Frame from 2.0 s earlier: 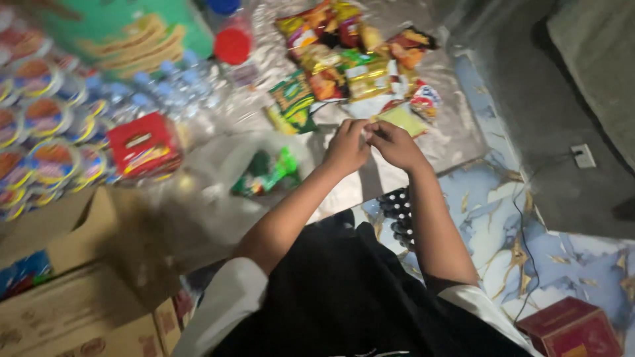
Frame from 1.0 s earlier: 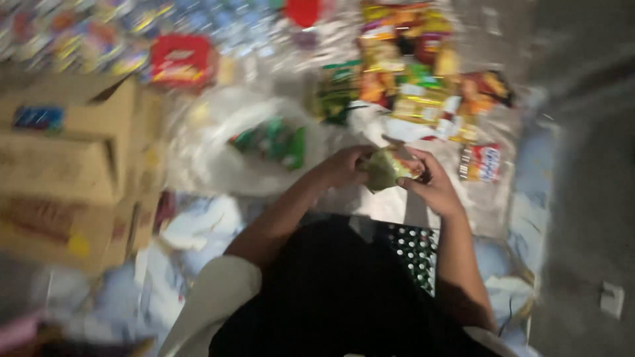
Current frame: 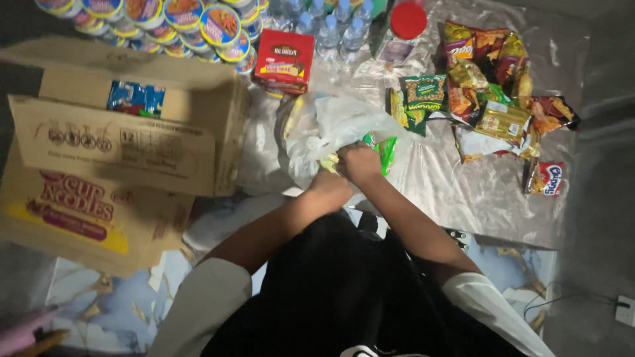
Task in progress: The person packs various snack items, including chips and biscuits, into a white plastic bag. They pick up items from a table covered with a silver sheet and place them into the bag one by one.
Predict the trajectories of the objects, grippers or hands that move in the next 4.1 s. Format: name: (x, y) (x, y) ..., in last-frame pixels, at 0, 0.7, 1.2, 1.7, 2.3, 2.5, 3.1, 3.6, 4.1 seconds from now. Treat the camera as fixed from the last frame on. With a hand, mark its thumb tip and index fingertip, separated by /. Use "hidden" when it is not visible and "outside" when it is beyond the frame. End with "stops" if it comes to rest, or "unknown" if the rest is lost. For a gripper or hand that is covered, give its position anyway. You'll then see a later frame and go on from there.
white plastic bag: (332, 134) (327, 147) (327, 147) (327, 147) (327, 147) (327, 147) (333, 138) stops
red Chippy packet: (547, 178) (547, 178) (552, 181) (528, 189) (515, 202) (473, 184) (370, 162) (353, 165) (338, 155)
left hand: (338, 195)/(337, 197) (446, 186)/(457, 170) (541, 185)/(551, 176) (531, 192)/(521, 171) (522, 206)/(542, 198) (482, 190)/(494, 175) (343, 174)/(345, 165) (338, 167)/(339, 165) (329, 168)/(329, 171)
right hand: (336, 166)/(339, 156) (463, 157)/(466, 153) (552, 195)/(569, 187) (545, 200)/(563, 197) (549, 190)/(524, 190) (496, 181)/(482, 172) (379, 178)/(377, 155) (350, 179)/(359, 162) (339, 163)/(340, 160)

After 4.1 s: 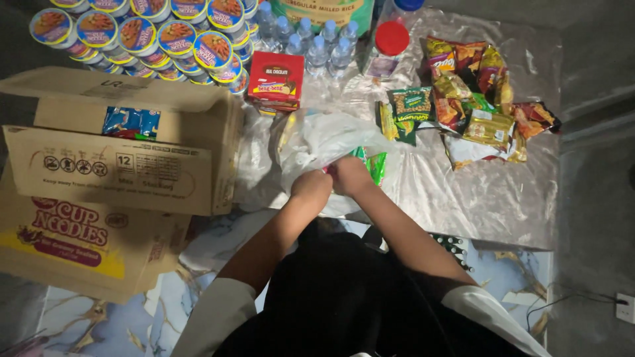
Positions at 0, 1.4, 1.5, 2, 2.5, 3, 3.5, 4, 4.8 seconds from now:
white plastic bag: (327, 154) (345, 160) (345, 160) (345, 160) (345, 160) (338, 154) (334, 154) (330, 150) (335, 156)
gold biscuit packet: (488, 130) (493, 135) (492, 136) (476, 148) (450, 164) (378, 171) (368, 177) (370, 182) (349, 184)
left hand: (322, 183)/(322, 186) (471, 153)/(466, 142) (470, 150)/(463, 139) (483, 150)/(480, 147) (452, 163)/(451, 155) (344, 184)/(347, 181) (362, 211)/(353, 205) (351, 207)/(351, 207) (358, 226)/(353, 216)
right hand: (331, 178)/(332, 175) (494, 165)/(512, 138) (493, 164)/(509, 140) (488, 174)/(493, 161) (461, 177)/(467, 159) (393, 184)/(400, 181) (380, 186)/(390, 182) (384, 197)/(384, 181) (362, 190)/(362, 187)

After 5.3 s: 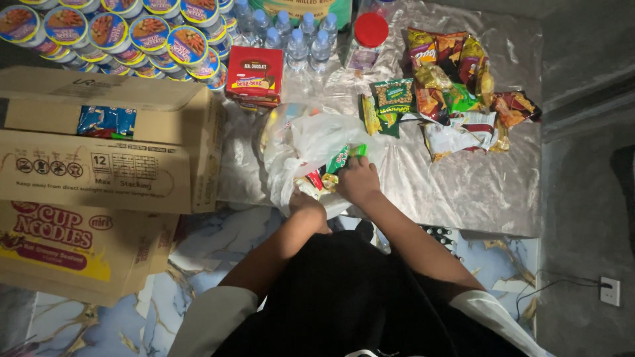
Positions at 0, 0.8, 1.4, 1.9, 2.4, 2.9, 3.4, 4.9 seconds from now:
white plastic bag: (313, 157) (315, 152) (321, 156) (322, 151) (322, 151) (322, 151) (322, 151) (317, 144)
bright green snack packet: (346, 157) (343, 157) (354, 161) (357, 146) stops
red Chippy packet: (316, 179) (315, 170) (316, 167) stops
dark green and yellow snack packet: (381, 120) (381, 120) (381, 120) (384, 123) (367, 126) (400, 131) (383, 143) (346, 184)
left hand: (331, 233)/(307, 198) (313, 179)/(306, 173) (333, 172)/(327, 167) (403, 121)/(384, 94) (373, 111)/(361, 83) (412, 158)/(416, 127) (364, 175)/(396, 134) (330, 204)/(329, 205)
right hand: (339, 188)/(342, 180) (335, 189)/(342, 181) (364, 165)/(365, 157) (429, 170)/(434, 171) (423, 160)/(418, 161) (445, 107)/(399, 115) (410, 133)/(391, 130) (357, 193)/(348, 171)

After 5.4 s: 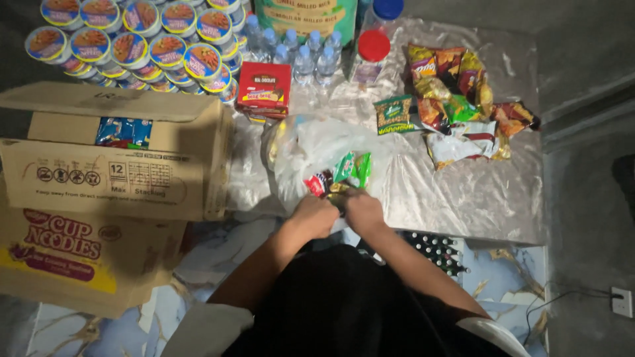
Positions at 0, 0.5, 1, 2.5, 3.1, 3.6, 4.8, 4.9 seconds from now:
white plastic bag: (322, 161) (330, 162) (330, 160) (336, 151) (341, 164) stops
dark green and yellow snack packet: (339, 200) (341, 192) (340, 183) (347, 182) (352, 186) hidden hidden hidden
green garlic nuts packet: (396, 114) (396, 114) (396, 114) (396, 114) (396, 114) (396, 114) (432, 160) (432, 161)
white-backed yellow snack packet: (446, 149) (446, 149) (446, 149) (446, 149) (446, 149) (446, 149) (446, 167) (445, 167)
left hand: (323, 223)/(325, 220) (325, 193)/(319, 190) (320, 187)/(317, 189) (334, 168)/(336, 163) (353, 176)/(350, 161) (424, 183)/(419, 172) (415, 164)/(410, 155) (419, 169)/(410, 163)
right hand: (350, 208)/(336, 200) (357, 195)/(341, 186) (347, 203)/(342, 184) (355, 198)/(347, 180) (358, 194)/(356, 174) (439, 172)/(452, 158) (439, 186)/(456, 170) (442, 185)/(458, 169)

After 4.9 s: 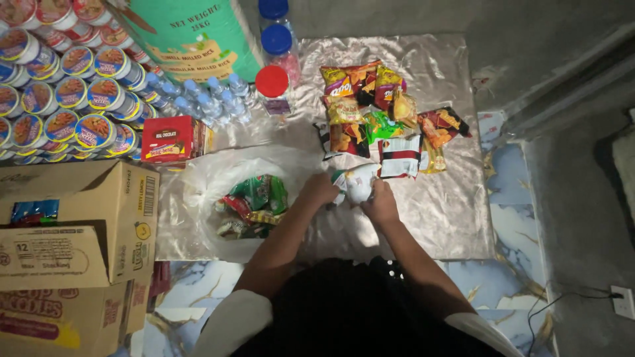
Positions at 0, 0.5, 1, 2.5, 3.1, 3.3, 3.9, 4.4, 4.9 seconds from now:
white plastic bag: (243, 203) (243, 203) (243, 203) (258, 190) (224, 199) (225, 200) (250, 196) (243, 183) (256, 208)
green garlic nuts packet: (340, 180) (338, 185) (338, 188) (137, 224) (95, 217) (112, 209) (44, 230) stops
white-backed yellow snack packet: (360, 182) (358, 194) (354, 201) (275, 218) hidden hidden hidden hidden hidden
left hand: (336, 188)/(329, 182) (338, 191)/(331, 178) (331, 194)/(328, 176) (202, 188)/(190, 173) (181, 180)/(176, 164) (170, 174)/(164, 159) (160, 176)/(150, 164) (135, 166)/(128, 152) (206, 192)/(212, 168)
right hand: (361, 201)/(372, 183) (355, 196)/(382, 179) (369, 208)/(367, 196) (261, 206)/(257, 190) (213, 180)/(215, 169) (224, 192)/(233, 191) (279, 207)/(302, 202) (286, 178)/(307, 167) (222, 210)/(223, 173)

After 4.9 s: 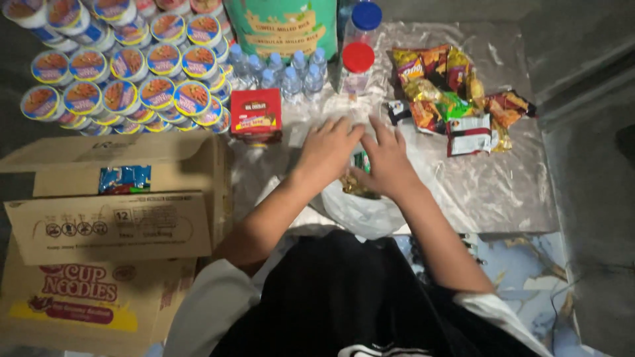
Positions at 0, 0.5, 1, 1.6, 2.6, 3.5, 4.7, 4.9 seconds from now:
white plastic bag: (357, 178) (346, 168) (368, 135) (363, 140) (367, 169) (331, 158) stops
black and red Piattos packet: (469, 135) (469, 135) (469, 135) (469, 135) (469, 135) (473, 122) (493, 112) (465, 121)
left hand: (343, 153)/(358, 126) (317, 140)/(329, 128) (301, 129)/(311, 107) (286, 145)/(295, 130) (375, 172)/(397, 136) (465, 135)/(462, 129) (484, 88)/(484, 75) (449, 97)/(453, 84)
right hand: (353, 172)/(361, 133) (381, 198)/(382, 166) (432, 109)/(445, 99) (430, 127)/(434, 114) (420, 190)/(436, 142) (481, 136)/(488, 125) (526, 115)/(510, 103) (500, 121)/(487, 111)

